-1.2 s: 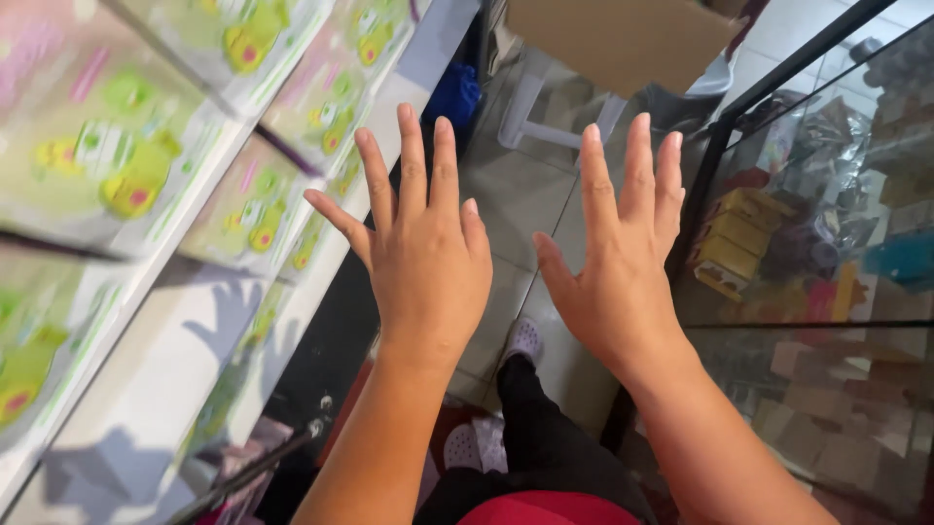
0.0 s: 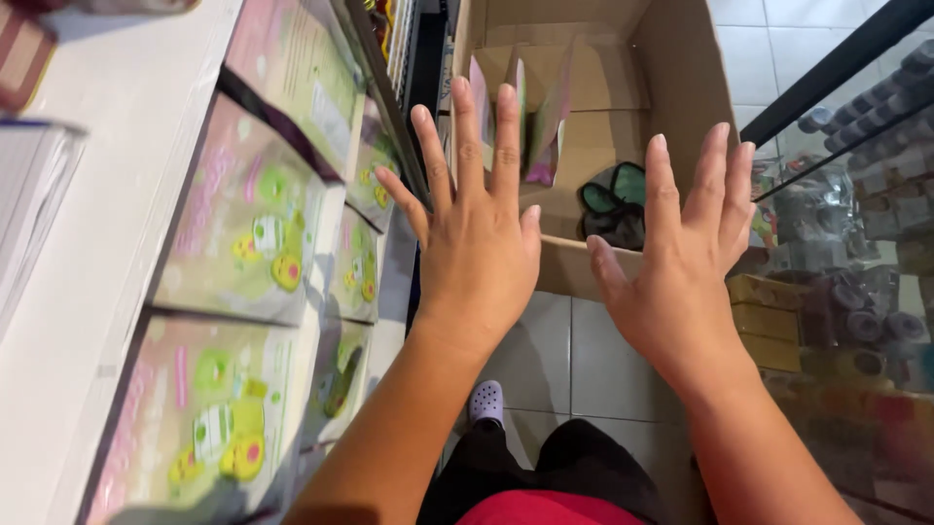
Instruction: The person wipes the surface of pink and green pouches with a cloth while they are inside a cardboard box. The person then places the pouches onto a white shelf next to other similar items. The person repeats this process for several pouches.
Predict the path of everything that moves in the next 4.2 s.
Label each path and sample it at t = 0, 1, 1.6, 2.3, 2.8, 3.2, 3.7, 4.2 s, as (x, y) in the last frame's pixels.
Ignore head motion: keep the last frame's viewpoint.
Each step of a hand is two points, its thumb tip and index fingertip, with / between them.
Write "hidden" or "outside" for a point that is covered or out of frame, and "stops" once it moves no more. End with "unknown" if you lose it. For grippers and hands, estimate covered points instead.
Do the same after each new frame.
pink and green pouch: (549, 128) (549, 128) (549, 128) (552, 127) (560, 142) (606, 113) (606, 115) (571, 92)
gray and green cloth: (614, 207) (614, 207) (614, 207) (612, 217) (610, 177) (595, 151) (617, 157) (598, 186)
left hand: (536, 214)/(505, 92) (611, 158)/(613, 88) (592, 163)/(578, 112) (585, 149)/(552, 122) (558, 119)/(553, 117) (553, 143)/(575, 134) (554, 131)/(584, 136) (525, 101)/(526, 89)
right hand: (597, 249)/(655, 145) (618, 169)/(654, 98) (589, 191)/(606, 130) (609, 233)/(612, 184) (641, 139)/(636, 118) (609, 189)/(606, 107) (612, 221)/(614, 142) (643, 231)/(624, 171)

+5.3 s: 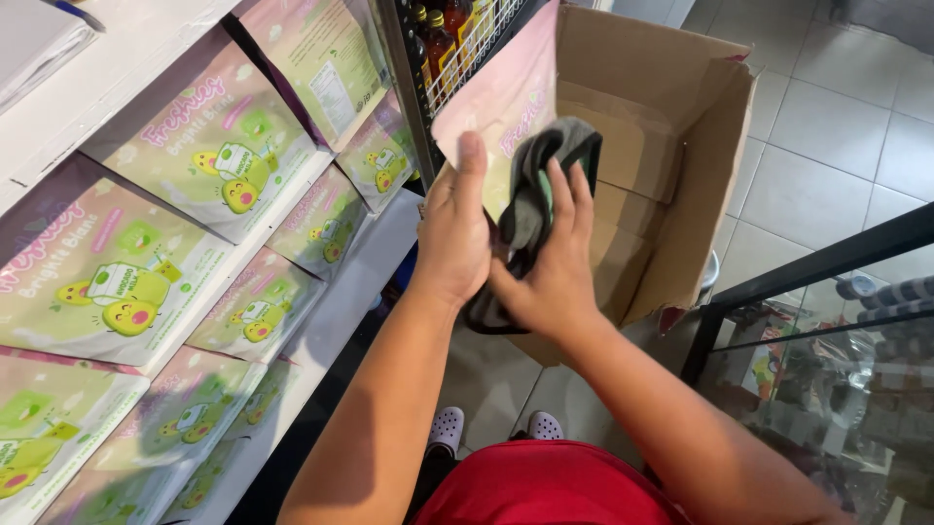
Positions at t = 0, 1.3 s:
pink and green pouch: (504, 128) (378, 202)
gray and green cloth: (537, 211) (524, 268)
left hand: (464, 142)/(502, 150) (286, 258)/(258, 231)
right hand: (488, 261)/(557, 167) (479, 207)/(458, 153)

